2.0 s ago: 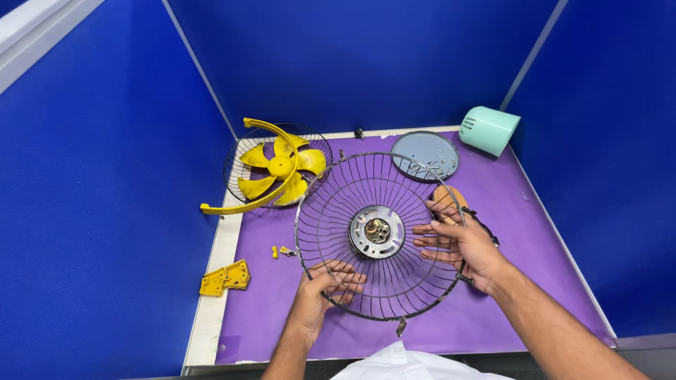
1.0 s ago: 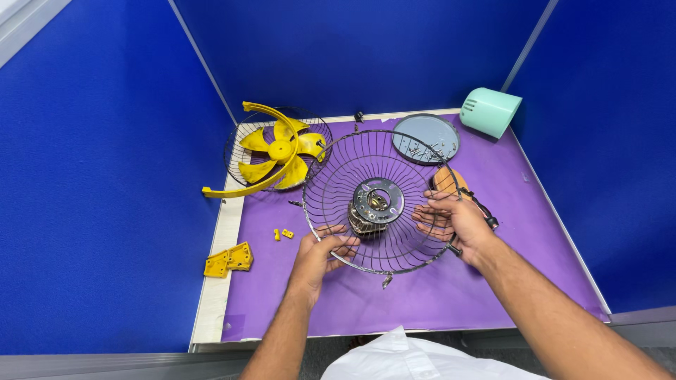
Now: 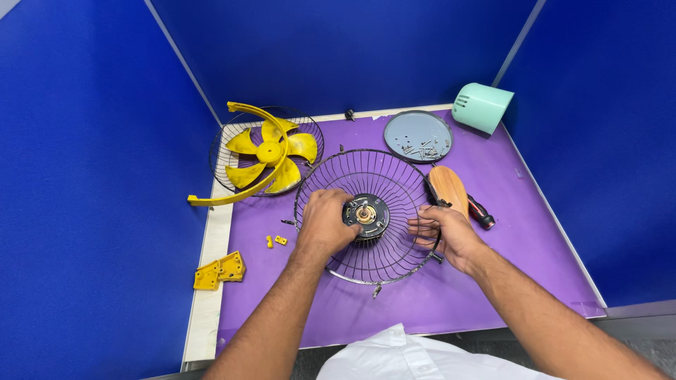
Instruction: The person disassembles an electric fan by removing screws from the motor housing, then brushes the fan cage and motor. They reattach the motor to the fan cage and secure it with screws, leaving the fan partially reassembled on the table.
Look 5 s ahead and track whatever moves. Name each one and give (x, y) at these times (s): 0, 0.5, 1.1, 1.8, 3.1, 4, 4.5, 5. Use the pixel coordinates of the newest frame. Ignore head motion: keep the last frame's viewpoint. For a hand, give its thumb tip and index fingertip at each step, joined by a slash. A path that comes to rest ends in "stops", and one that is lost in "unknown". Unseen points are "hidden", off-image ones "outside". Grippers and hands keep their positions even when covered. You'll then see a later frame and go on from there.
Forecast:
left hand: (357, 229)/(350, 198) (362, 226)/(353, 199) (367, 215)/(351, 194) (372, 213)/(355, 184) (354, 239)/(352, 193) (358, 227)/(364, 205) (356, 233)/(367, 209) (358, 236)/(367, 209)
right hand: (423, 211)/(419, 212) (426, 215)/(420, 206) (429, 221)/(420, 217) (431, 228)/(422, 222) (423, 221)/(414, 214) (423, 222)/(415, 217) (428, 217)/(422, 212) (428, 212)/(422, 207)

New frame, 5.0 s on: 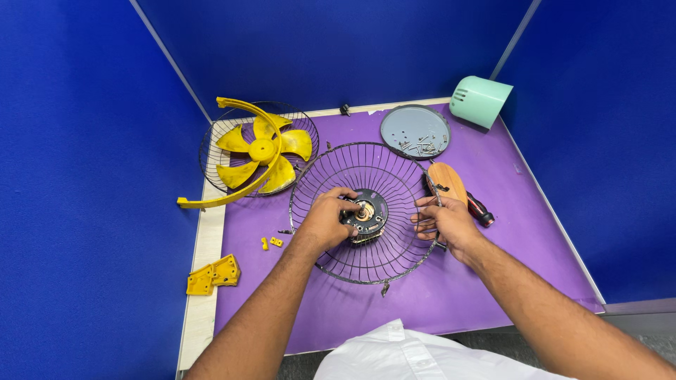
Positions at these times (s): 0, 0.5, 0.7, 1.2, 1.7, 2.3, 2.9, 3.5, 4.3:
small metal screw: hidden hidden hidden hidden hidden hidden (434, 142) (420, 126) (377, 209)
right hand: (425, 210)/(418, 206) (422, 215)/(416, 211) (421, 216)/(417, 211) (423, 211)/(416, 206) (421, 208)/(414, 207) (458, 170)/(453, 175) (434, 145)/(437, 140) (425, 112)/(425, 111) (385, 215)/(382, 207)

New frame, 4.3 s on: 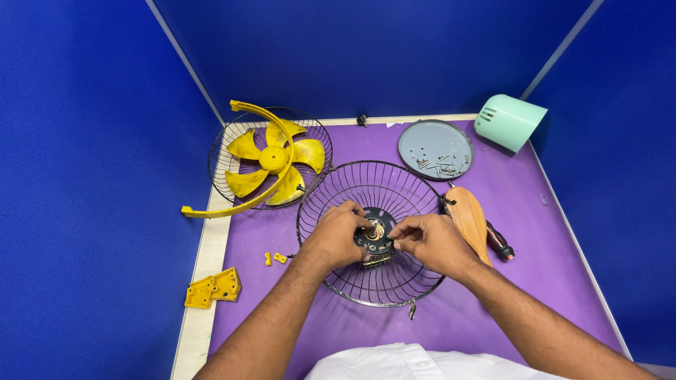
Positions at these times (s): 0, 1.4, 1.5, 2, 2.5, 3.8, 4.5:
left hand: (364, 260)/(370, 227) (373, 238)/(369, 229) (372, 238)/(369, 229) (374, 239)/(368, 225) stops
right hand: (398, 246)/(395, 236) (419, 206)/(421, 199) (424, 204)/(425, 198) (431, 208)/(432, 200) (431, 216)/(432, 209) (411, 180)/(409, 174) (437, 233)/(457, 245)

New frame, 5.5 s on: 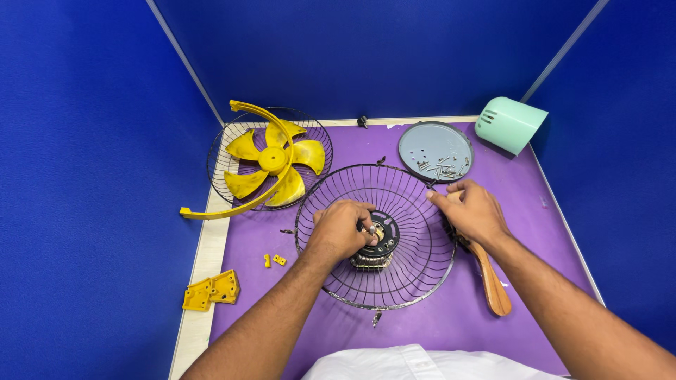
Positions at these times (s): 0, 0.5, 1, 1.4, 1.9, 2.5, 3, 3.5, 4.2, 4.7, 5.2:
black and red screwdriver: (498, 245) (498, 245) (498, 245) (498, 245) (498, 245) (498, 245) (498, 245) (498, 245) (496, 238) (532, 175) (446, 191)
left hand: (374, 245)/(369, 233) (375, 244)/(371, 236) (378, 250)/(375, 231) (378, 250)/(381, 230) (379, 249)/(381, 229) (378, 249)/(377, 230) (377, 249)/(377, 228) (378, 249)/(377, 228) (378, 249)/(384, 231) stops
right hand: (432, 197)/(455, 191) (429, 201)/(435, 206) (424, 195)/(430, 196) (424, 187)/(438, 181) (401, 227)/(392, 222) (397, 233)/(390, 225) (392, 235)/(379, 214) (394, 235)/(373, 208) (493, 248)/(499, 231) (527, 168)/(537, 156) (457, 170)/(453, 151)

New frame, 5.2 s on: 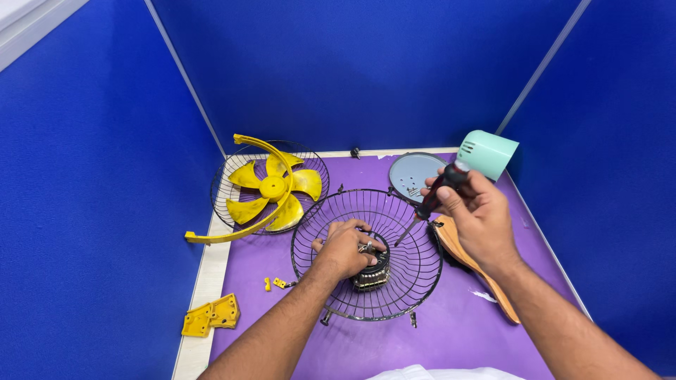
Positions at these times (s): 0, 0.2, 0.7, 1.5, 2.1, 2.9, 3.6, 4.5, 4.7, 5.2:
black and red screwdriver: (434, 197) (419, 208) (412, 210) (414, 210) (404, 209) (398, 201) (401, 200) (397, 201) (394, 202) (400, 211)
left hand: (375, 268)/(385, 251) (376, 267)/(384, 250) (376, 266)/(384, 250) (377, 266)/(384, 250) (378, 266)/(384, 250) (379, 268)/(381, 253) (377, 269)/(376, 257) (376, 268)/(370, 257) (377, 270)/(371, 259) (381, 275)/(375, 262)
right hand: (443, 188)/(439, 173) (427, 202)/(424, 186) (418, 207)/(416, 191) (421, 205)/(419, 191) (404, 200)/(408, 162) (400, 197)/(394, 159) (401, 204)/(391, 158) (390, 203)/(389, 162) (383, 204)/(386, 163) (396, 211)/(394, 173)

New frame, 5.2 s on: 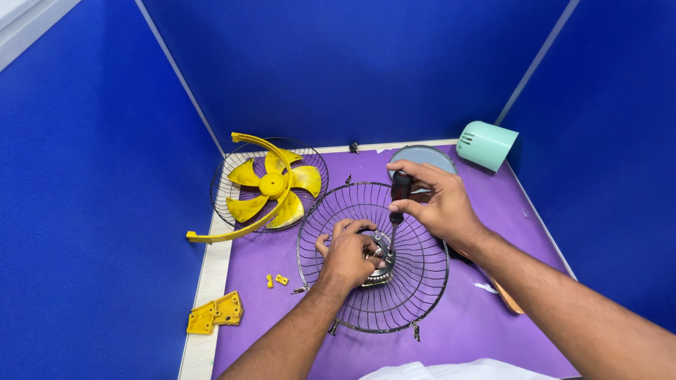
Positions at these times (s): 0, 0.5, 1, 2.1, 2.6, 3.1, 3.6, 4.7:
metal fan motor: (378, 268) (381, 269) (383, 259) stops
black and red screwdriver: (398, 207) (411, 219) (410, 223) (412, 221) (411, 222) (403, 238) (416, 223) (407, 224)
left hand: (381, 270)/(375, 257) (384, 274)/(378, 258) (390, 267)/(372, 244) (391, 268)/(390, 244) stops
right hand: (394, 207)/(391, 168) (423, 224)/(409, 200) (420, 223)/(406, 213) (426, 222)/(409, 211) (425, 220)/(408, 218) (421, 239)/(408, 234) (417, 215)/(417, 209) (426, 225)/(408, 219)

